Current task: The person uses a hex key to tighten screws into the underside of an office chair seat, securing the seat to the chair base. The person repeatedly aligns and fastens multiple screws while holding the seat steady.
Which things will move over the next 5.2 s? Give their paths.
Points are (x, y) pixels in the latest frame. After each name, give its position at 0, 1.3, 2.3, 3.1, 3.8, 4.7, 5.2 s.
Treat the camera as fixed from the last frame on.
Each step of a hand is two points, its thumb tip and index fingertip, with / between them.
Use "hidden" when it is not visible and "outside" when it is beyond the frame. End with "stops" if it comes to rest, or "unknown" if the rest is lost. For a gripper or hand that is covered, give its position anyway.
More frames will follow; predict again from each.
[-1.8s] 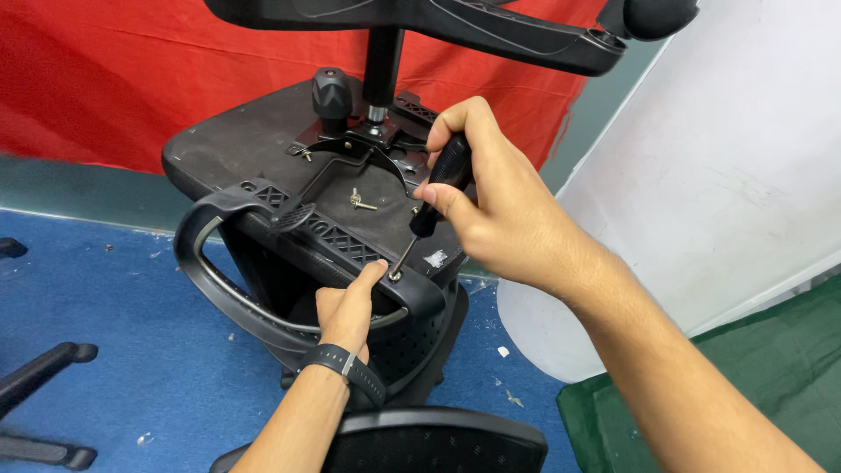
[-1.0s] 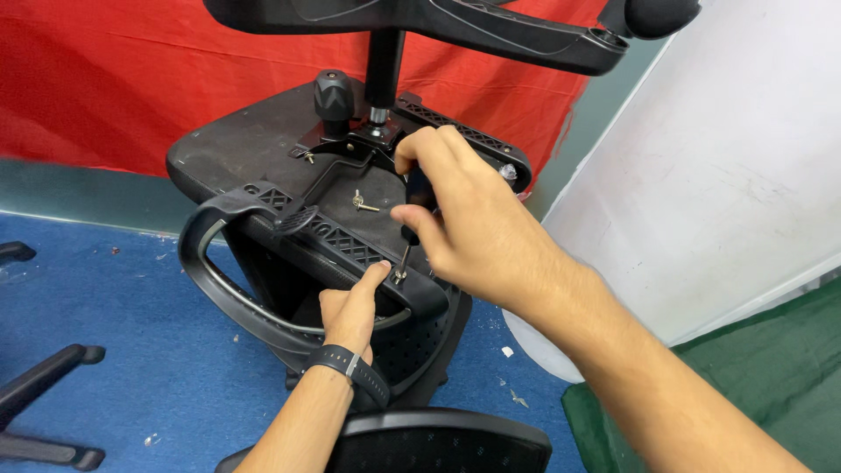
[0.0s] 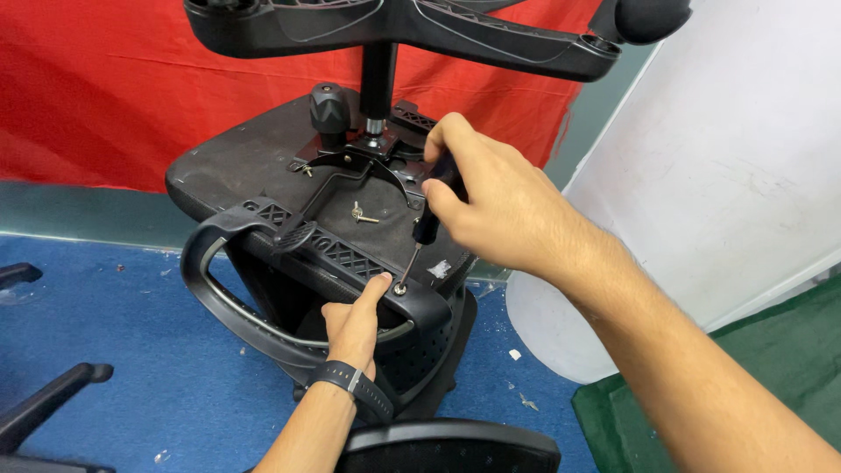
black-handled screwdriver: (428, 217) (477, 223) (440, 292) hidden hidden (567, 274) (576, 260)
black office chair seat with armrests and wheeled base: (355, 189) (362, 190) (369, 192) (369, 186) (377, 186) (374, 180) (373, 170)
brass-colored screw: (399, 289) hidden hidden (420, 241) hidden (356, 164) (356, 164)
left hand: (386, 276)/(368, 295) (414, 288)/(406, 285) (424, 267)/(402, 270) (415, 250)/(405, 248) (377, 238)/(381, 213) (362, 242)/(357, 239) (328, 213)/(325, 213)
right hand: (427, 187)/(438, 155) (464, 226)/(461, 214) (416, 310)/(438, 291) (406, 310)/(443, 312) (371, 303)/(406, 306) (501, 205)/(518, 203) (516, 209)/(530, 187)

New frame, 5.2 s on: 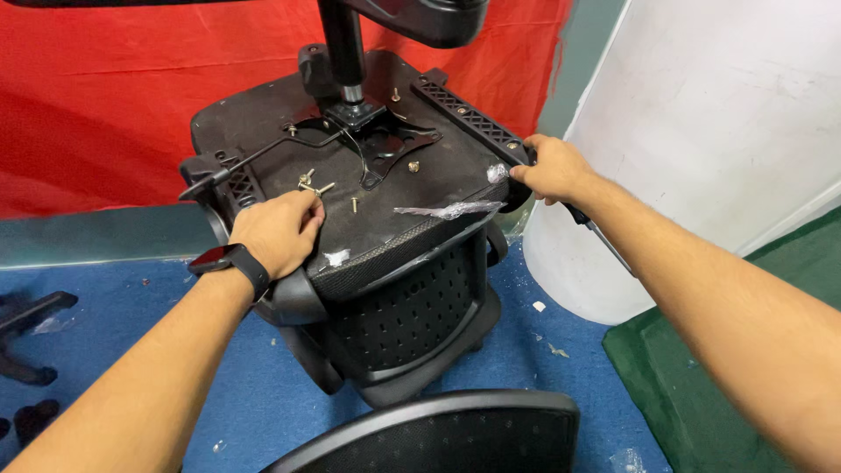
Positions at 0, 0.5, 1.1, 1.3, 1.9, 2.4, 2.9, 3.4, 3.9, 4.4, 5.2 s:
black-handled screwdriver: (586, 222) hidden hidden hidden (518, 190) (477, 218) (455, 224) (457, 224) (452, 222) (434, 208) (425, 216)
black office chair seat with armrests and wheeled base: (357, 163) (362, 158) (363, 165) (368, 163) (371, 172) (378, 170) stops
left hand: (318, 218)/(315, 218) (279, 226)/(277, 200) (444, 228)/(430, 218) (425, 253)/(420, 238) (395, 269)/(390, 270) (387, 274)/(385, 275) (389, 273)/(385, 277) (387, 274)/(384, 281) (391, 276)/(387, 283) stops
right hand: (514, 178)/(526, 152) (499, 220)/(524, 186) (446, 280)/(478, 233) (447, 296)/(468, 256) (485, 180)/(488, 142) (443, 196)/(454, 179) (423, 202)/(433, 186) (422, 202)/(435, 182) (414, 202)/(424, 177) (409, 196)/(421, 157) (390, 191)/(427, 157)

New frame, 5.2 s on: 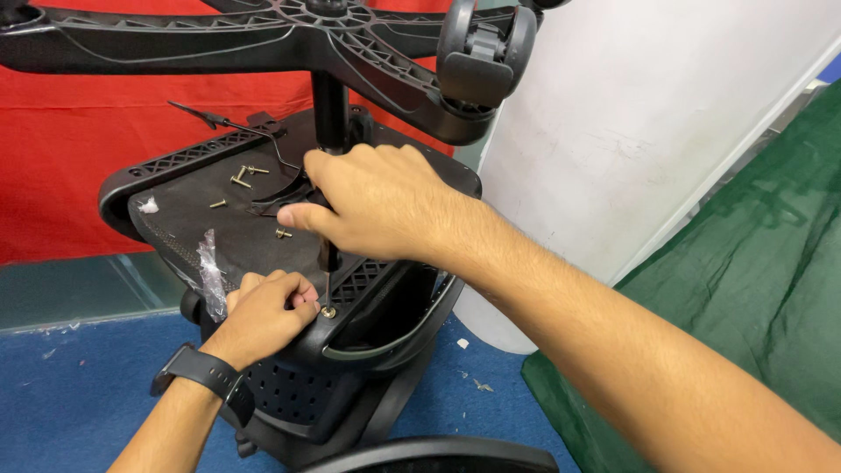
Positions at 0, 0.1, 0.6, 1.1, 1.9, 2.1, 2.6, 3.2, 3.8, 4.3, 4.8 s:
black-handled screwdriver: (327, 244) (323, 241) (338, 232) (347, 241) (335, 245) (339, 235) (346, 233) (332, 235) (333, 225) (322, 233) (310, 238)
left hand: (313, 310)/(311, 308) (313, 309)/(311, 306) (356, 343)/(322, 296) (354, 328)/(323, 290) (357, 323)/(329, 292) (358, 322)/(329, 292) (358, 321)/(330, 291) (357, 321)/(330, 289) (357, 326)/(332, 290) (352, 342)/(343, 279) (345, 346)/(344, 285)
right hand: (294, 221)/(331, 194) (301, 220)/(315, 190) (327, 200)/(339, 175) (335, 213)/(352, 186) (305, 220)/(328, 196) (300, 219)/(336, 192) (318, 217)/(355, 192) (299, 213)/(335, 189) (299, 201)/(332, 182) (305, 216)/(317, 193) (277, 214)/(295, 184)

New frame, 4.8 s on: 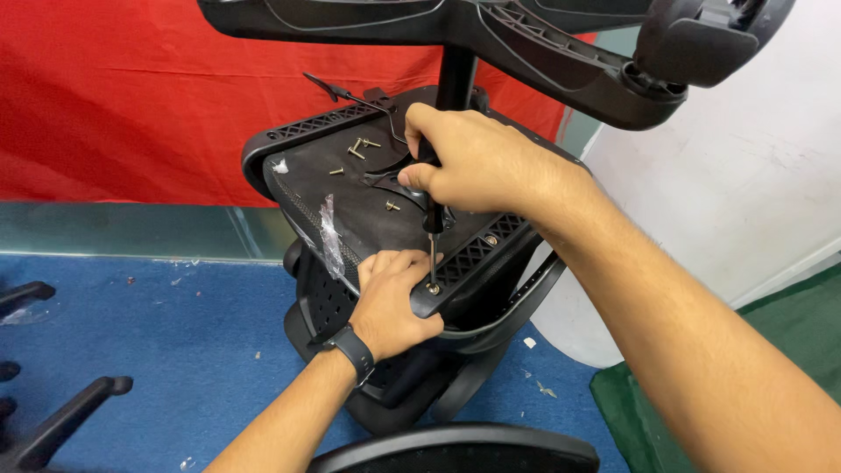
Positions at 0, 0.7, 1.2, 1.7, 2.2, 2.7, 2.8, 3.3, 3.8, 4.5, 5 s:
black-handled screwdriver: (432, 210) (504, 220) (460, 200) (389, 186) (360, 176) (359, 169) (363, 168) (359, 167) (358, 166) (347, 163) (335, 178)
black office chair seat with armrests and wheeled base: (419, 177) (436, 190) (409, 180) (385, 172) (382, 171) (377, 156) (377, 156) (369, 149) (378, 152) (395, 165) (391, 170)
left hand: (434, 319)/(440, 261) (389, 319)/(411, 264) (367, 277)/(363, 242) (390, 258)/(375, 224) (367, 255)/(358, 222) (348, 170)/(333, 129) (349, 142)/(322, 89) (329, 56)/(304, 41) (256, 43)/(281, 41) (357, 262)/(356, 210) (356, 257)/(349, 212)
right hand: (407, 182)/(426, 156) (498, 180)/(518, 183) (464, 181)/(487, 159) (392, 169)/(394, 136) (361, 163)/(355, 128) (345, 143)/(368, 119) (356, 138)/(365, 108) (349, 145)/(368, 131) (349, 150)/(368, 133) (338, 151)/(347, 115) (316, 162)/(348, 131)

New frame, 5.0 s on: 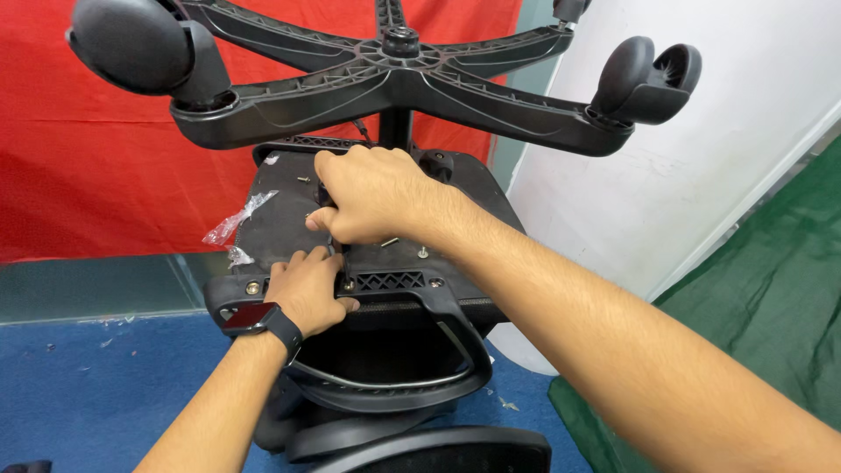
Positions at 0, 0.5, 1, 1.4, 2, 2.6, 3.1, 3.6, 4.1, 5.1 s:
black-handled screwdriver: (338, 239) (339, 231) (342, 212) (358, 214) (346, 218) (337, 232) (339, 220) (344, 214) (353, 217) (348, 228)
left hand: (356, 311)/(340, 264) (346, 325)/(338, 265) (349, 321)/(338, 268) (351, 321)/(342, 267) (351, 318)/(340, 268) (354, 317)/(343, 258) (353, 317)/(343, 259) (357, 318)/(346, 264) (353, 317)/(343, 267) (348, 314)/(346, 265)
right hand: (318, 226)/(345, 191) (320, 218)/(334, 194) (342, 204)/(329, 170) (334, 204)/(376, 175) (321, 195)/(345, 174) (304, 197)/(319, 176) (311, 181)/(320, 149) (333, 194)/(344, 176) (336, 183)/(359, 163) (327, 190)/(343, 182)

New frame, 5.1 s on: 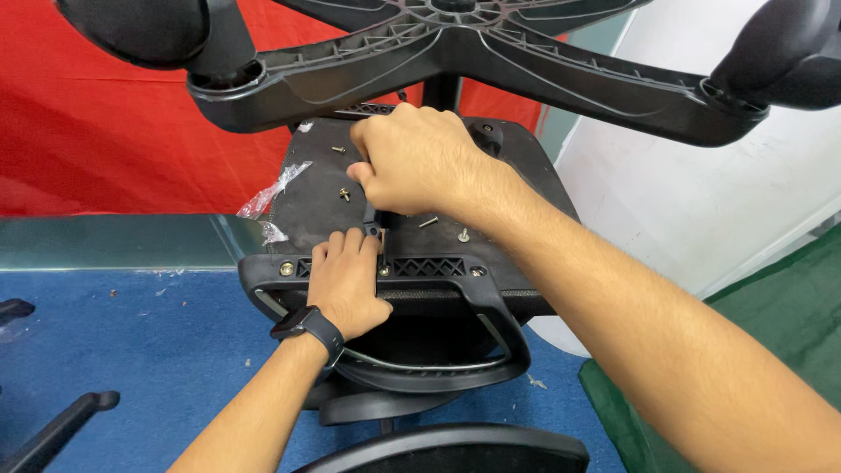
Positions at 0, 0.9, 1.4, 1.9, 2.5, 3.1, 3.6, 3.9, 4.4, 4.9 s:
black-handled screwdriver: (382, 217) (388, 208) (379, 210) (380, 207) (390, 201) (375, 214) (376, 215) (377, 214) (394, 199) (412, 194)
right hand: (362, 174)/(379, 164) (371, 173)/(379, 151) (360, 174)/(372, 150) (346, 159)/(381, 147) (376, 163)/(392, 148) (351, 180)/(364, 151) (351, 175)/(363, 149) (351, 175)/(366, 152) (364, 155)/(405, 137) (403, 164)/(433, 142)

